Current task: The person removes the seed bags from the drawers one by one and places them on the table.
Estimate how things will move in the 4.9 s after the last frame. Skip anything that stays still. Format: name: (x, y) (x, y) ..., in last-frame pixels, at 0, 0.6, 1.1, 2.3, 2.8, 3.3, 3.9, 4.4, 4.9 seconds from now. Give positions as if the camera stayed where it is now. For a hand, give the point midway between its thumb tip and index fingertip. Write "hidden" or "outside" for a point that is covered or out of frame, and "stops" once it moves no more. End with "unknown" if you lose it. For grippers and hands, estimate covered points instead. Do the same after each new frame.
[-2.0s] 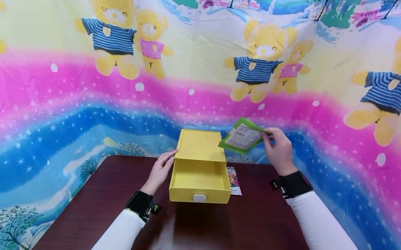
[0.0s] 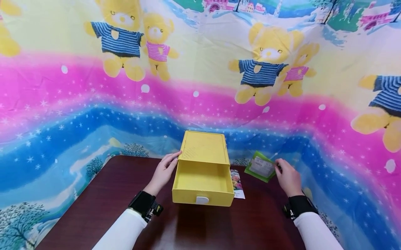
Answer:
green seed bag: (261, 167) (255, 174) (252, 176) (251, 184) (250, 183) (250, 183) (249, 184) (251, 177) (251, 177)
left hand: (179, 156) (179, 155) (179, 155) (179, 155) (179, 156) (179, 155) (179, 155) (178, 157) (176, 164)
right hand: (274, 165) (270, 172) (267, 181) (263, 198) (261, 200) (259, 201) (259, 200) (257, 191) (244, 178)

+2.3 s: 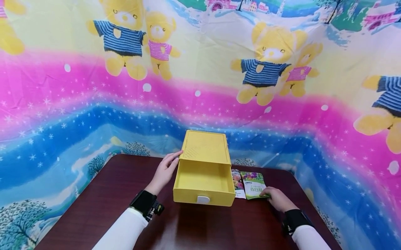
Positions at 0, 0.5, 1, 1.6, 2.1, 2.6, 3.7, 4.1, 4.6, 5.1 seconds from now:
left hand: (181, 155) (180, 155) (180, 155) (180, 155) (180, 156) (177, 163) (176, 174) (177, 176) stops
right hand: (264, 198) (262, 201) (260, 201) (260, 200) (258, 192) (245, 178) (232, 179) (230, 182) stops

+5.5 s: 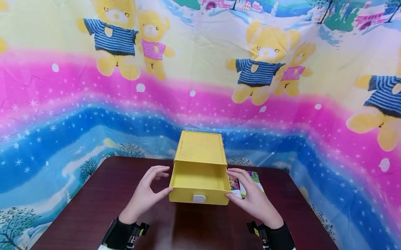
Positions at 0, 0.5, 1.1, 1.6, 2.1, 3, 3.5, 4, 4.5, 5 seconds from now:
yellow drawer with white handle: (200, 188) (200, 185) (200, 178) (200, 174) (200, 172) stops
left hand: (171, 179) (171, 176) (172, 172) (172, 168) (173, 165) (174, 165) (176, 165) stops
right hand: (226, 184) (226, 180) (225, 174) (226, 169) (226, 166) (226, 165) (223, 173) (204, 190) (199, 189) (200, 191)

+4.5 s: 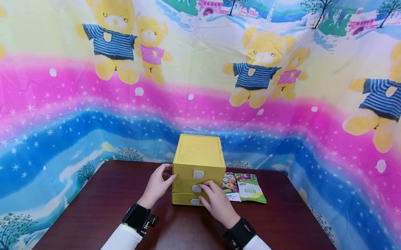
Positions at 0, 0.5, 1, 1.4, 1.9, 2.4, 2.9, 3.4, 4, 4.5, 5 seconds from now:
yellow drawer with white handle: (196, 187) (196, 189) (196, 195) (196, 200) (197, 205) (196, 210) (197, 212) stops
right hand: (198, 192) (198, 194) (198, 203) (199, 210) (199, 218) (198, 223) (199, 228) (199, 230) (201, 223) (211, 196) (210, 204)

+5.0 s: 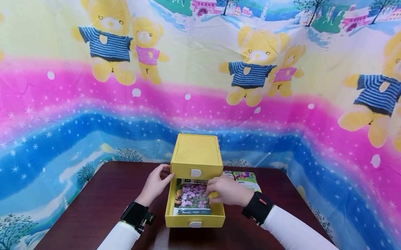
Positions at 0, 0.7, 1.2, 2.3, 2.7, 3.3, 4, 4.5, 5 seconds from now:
purple flower seed bag: (194, 197) (194, 197) (192, 196) (193, 185) (200, 187) (217, 173) (247, 157) (264, 162) (272, 173)
right hand: (208, 202) (199, 211) (198, 213) (204, 191) (210, 179) (231, 161) (266, 147) (281, 155) (287, 166)

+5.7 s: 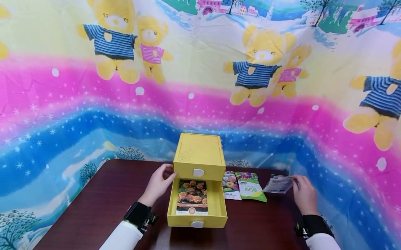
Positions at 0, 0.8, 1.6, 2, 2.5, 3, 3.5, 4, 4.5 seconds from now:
purple flower seed bag: (279, 184) (280, 184) (274, 188) stops
right hand: (294, 180) (297, 184) (290, 199) (286, 202) (284, 204) (282, 199) (260, 181) (232, 176) (206, 198)

